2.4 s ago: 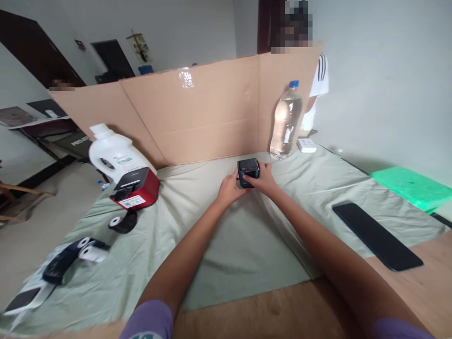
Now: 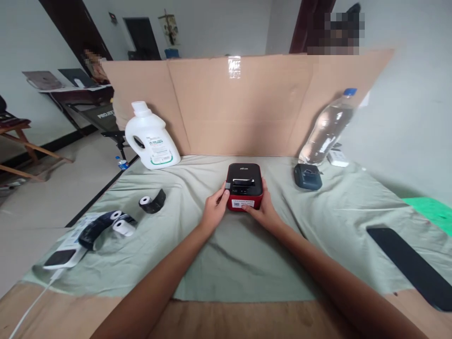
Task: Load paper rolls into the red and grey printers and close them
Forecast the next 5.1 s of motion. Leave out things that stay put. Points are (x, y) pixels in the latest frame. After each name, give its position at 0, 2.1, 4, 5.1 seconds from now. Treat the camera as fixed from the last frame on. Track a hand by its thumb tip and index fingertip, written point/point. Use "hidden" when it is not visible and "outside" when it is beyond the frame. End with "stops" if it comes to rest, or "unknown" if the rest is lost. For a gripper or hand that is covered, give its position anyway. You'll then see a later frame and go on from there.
red printer with black lid: (244, 186) (248, 195) (240, 193) (238, 193)
left hand: (228, 189)/(232, 182) (237, 205)/(240, 194) (236, 209)/(240, 194) (224, 193)/(222, 190)
right hand: (244, 207)/(264, 178) (246, 208)/(261, 178) (238, 184)/(237, 181) (231, 188)/(227, 190)

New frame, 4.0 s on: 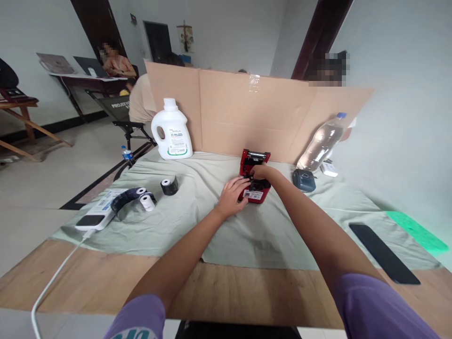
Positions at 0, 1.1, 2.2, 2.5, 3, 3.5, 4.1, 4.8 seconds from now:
black paper roll with white core: hidden (239, 180) (236, 176) (237, 179) (242, 173) stops
left hand: (247, 196)/(251, 184) (242, 179)/(238, 179) (239, 177)/(234, 175) (242, 181)/(235, 181) (237, 180)/(233, 167) (245, 175)/(239, 173) (246, 174)/(240, 162) (248, 185)/(242, 161)
right hand: (247, 179)/(246, 176) (249, 175)/(245, 177) (247, 183)/(241, 175) (241, 186)/(239, 175) (245, 175)/(245, 168) (246, 174)/(248, 169) (245, 176)/(244, 167) (259, 168)/(258, 171)

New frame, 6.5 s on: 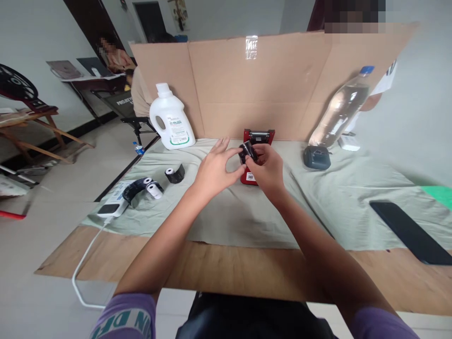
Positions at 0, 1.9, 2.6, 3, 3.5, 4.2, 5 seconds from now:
black paper roll with white core: (248, 152) (160, 168) (160, 172) stops
thick black paper roll with white ends: (174, 174) (174, 174) (174, 173) (175, 174) (229, 173) (251, 162) (258, 154)
left hand: (242, 166)/(243, 153) (167, 175)/(164, 170) (172, 172)/(168, 167) (173, 173)/(173, 170) (228, 175)/(234, 168) (245, 161)/(243, 159) (251, 174)/(244, 159)
right hand: (248, 157)/(251, 150) (219, 192)/(221, 179) (219, 193)/(220, 181) (219, 193)/(219, 182) (241, 164)/(235, 167) (248, 168)/(243, 163) (262, 156)/(258, 150)

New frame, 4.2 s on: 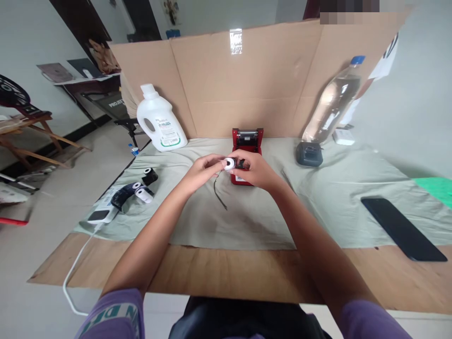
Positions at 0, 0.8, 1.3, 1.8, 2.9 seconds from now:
thick black paper roll with white ends: (233, 164) (245, 155) (246, 160) hidden hidden
left hand: (228, 163)/(228, 160) (238, 175)/(231, 159) (245, 178)/(244, 165) (239, 175)/(246, 167) (235, 173)/(236, 157)
right hand: (231, 171)/(226, 165) (250, 156)/(245, 150) (251, 158)/(245, 154) unknown

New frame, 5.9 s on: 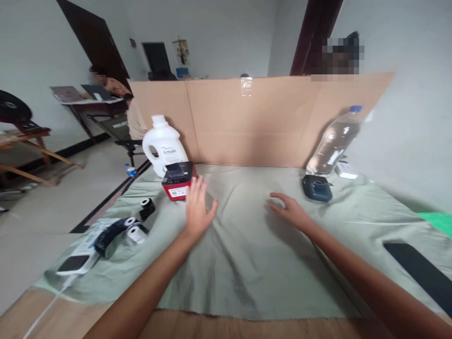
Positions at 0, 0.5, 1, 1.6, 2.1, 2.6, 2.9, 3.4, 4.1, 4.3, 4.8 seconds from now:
small dark grey printer: (317, 187) (317, 185) (266, 195) (255, 207) stops
left hand: (217, 199)/(211, 183) (258, 264)/(256, 241) (260, 273)/(258, 246) (258, 270)/(258, 245) (242, 213)/(244, 211) (242, 204)/(244, 196) stops
right hand: (269, 205)/(269, 196) (304, 191)/(330, 186) (257, 204)/(277, 196) (244, 214)/(268, 205) (246, 211)/(268, 198) stops

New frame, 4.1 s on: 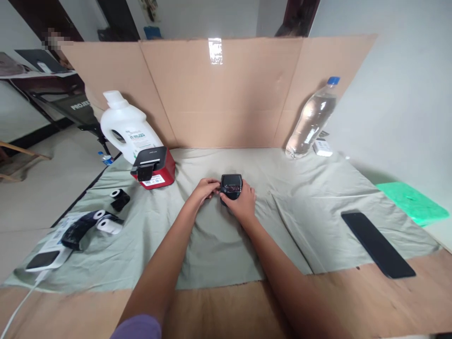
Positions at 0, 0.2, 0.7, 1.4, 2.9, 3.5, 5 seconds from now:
thin black paper roll with crinkled tail: hidden hidden hidden hidden (206, 169) (140, 213) (141, 213)
paper roll with long dark tail: (97, 218) (97, 218) (97, 218) (97, 218) (97, 218) (97, 218) (86, 207)
left hand: (221, 185)/(220, 185) (222, 185)/(220, 186) (218, 186)/(221, 183) (220, 180)/(223, 173) (206, 175)/(201, 171) (144, 219)/(138, 213) (92, 211)/(90, 203)

